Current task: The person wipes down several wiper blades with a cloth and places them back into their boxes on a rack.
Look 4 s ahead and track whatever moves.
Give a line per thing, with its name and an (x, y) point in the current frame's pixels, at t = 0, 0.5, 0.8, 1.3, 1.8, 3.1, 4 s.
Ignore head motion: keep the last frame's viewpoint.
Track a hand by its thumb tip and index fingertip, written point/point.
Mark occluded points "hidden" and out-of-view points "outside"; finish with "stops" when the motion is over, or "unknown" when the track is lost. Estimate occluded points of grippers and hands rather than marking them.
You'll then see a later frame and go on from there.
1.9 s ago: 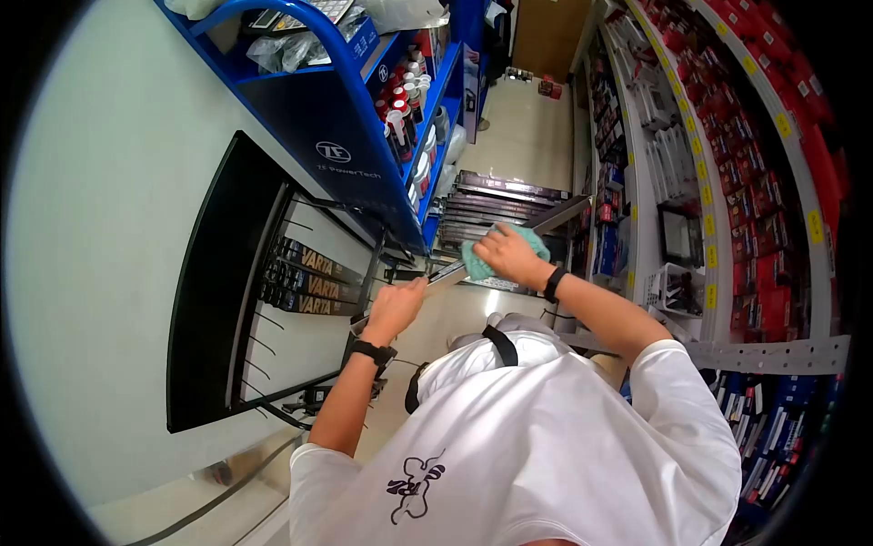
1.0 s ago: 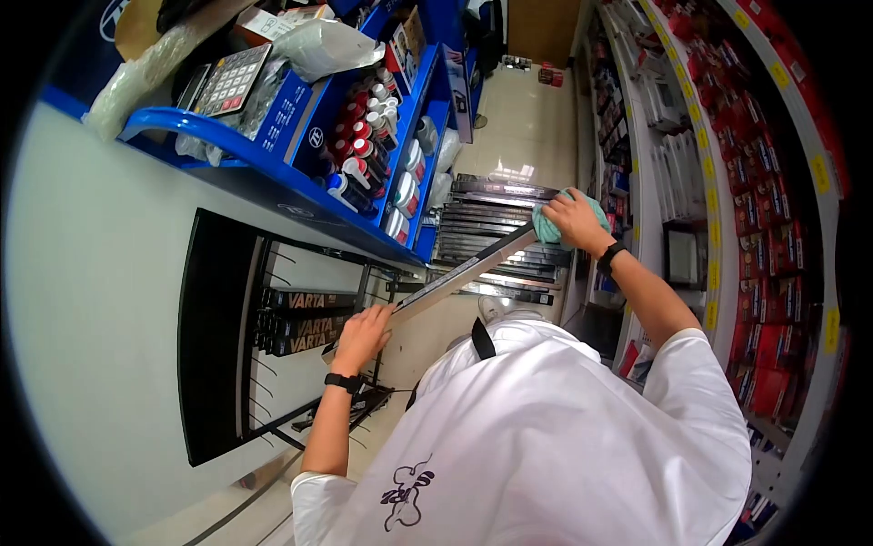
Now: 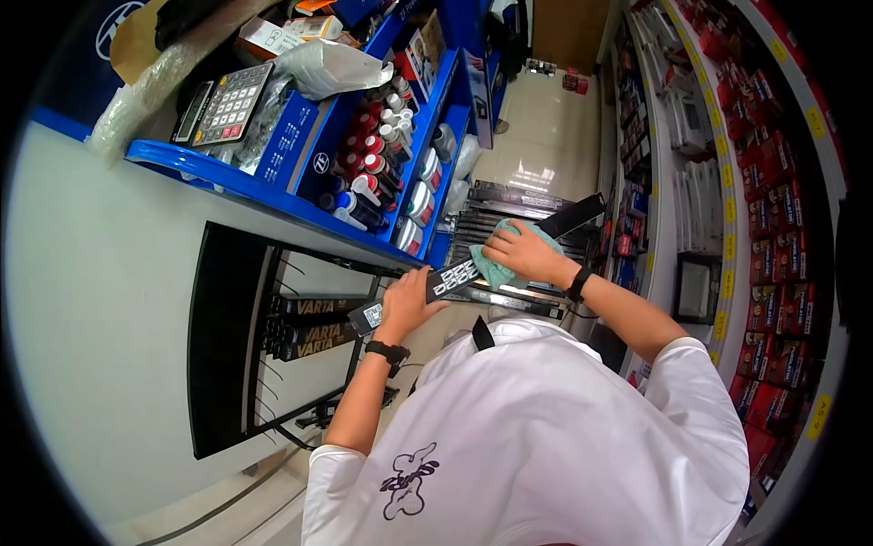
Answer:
teal cleaning cloth: (510, 253) (490, 256) (501, 249) (578, 223) (582, 223) (606, 231) (562, 263)
long black VARTA wiper blade box: (475, 268) (476, 257) (482, 255) (478, 259) (478, 261) (476, 266) (457, 258)
left hand: (442, 297)/(427, 273) (437, 286)/(431, 269) (441, 281)/(441, 264) (417, 288)/(426, 269) (422, 290)/(428, 268) (415, 292)/(424, 273) (450, 300)/(458, 291)
right hand: (508, 257)/(487, 247) (493, 263)/(465, 244) (466, 259)/(454, 249) (557, 222)/(548, 214) (556, 225)/(551, 219) (588, 224)/(579, 215) (554, 261)/(544, 241)

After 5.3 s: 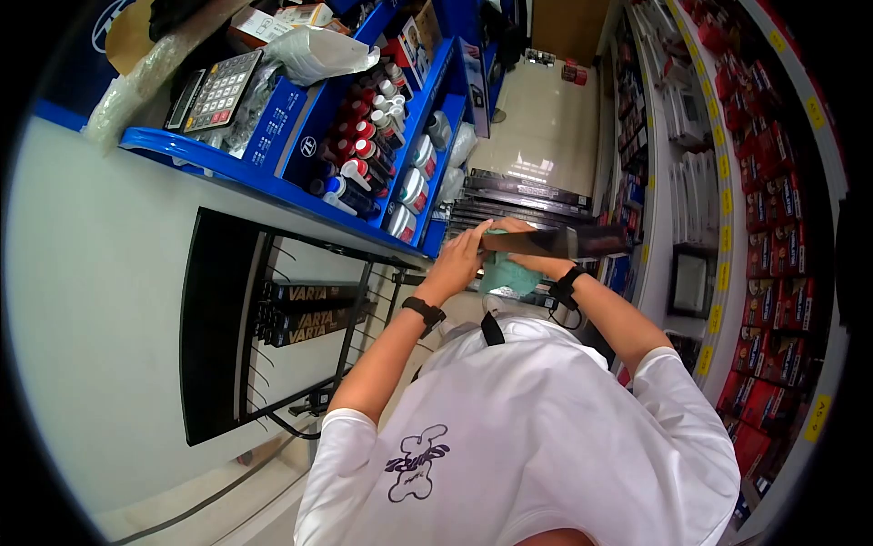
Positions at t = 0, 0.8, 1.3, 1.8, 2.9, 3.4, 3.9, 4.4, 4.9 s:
teal cleaning cloth: (509, 274) (529, 273) (534, 272) (475, 248) (564, 217) (538, 218) (476, 234) (467, 243) (441, 267)
long black VARTA wiper blade box: (535, 243) (511, 252) (477, 234) (463, 261) (447, 263) (440, 260) (435, 260) (426, 258) (415, 287)
left hand: (481, 249)/(487, 217) (492, 263)/(494, 242) (462, 254)/(455, 235) (449, 266)/(451, 261) (416, 276)/(422, 265) (414, 268)/(419, 259) (430, 263)/(424, 246) (429, 269)/(415, 244) (408, 292)/(407, 282)
right hand: (502, 250)/(496, 227) (516, 248)/(514, 228) (526, 260)/(516, 235) (484, 271)/(464, 226) (566, 213)/(557, 203) (538, 221)/(529, 211) (470, 241)/(462, 231) (473, 246)/(453, 234) (446, 286)/(413, 263)

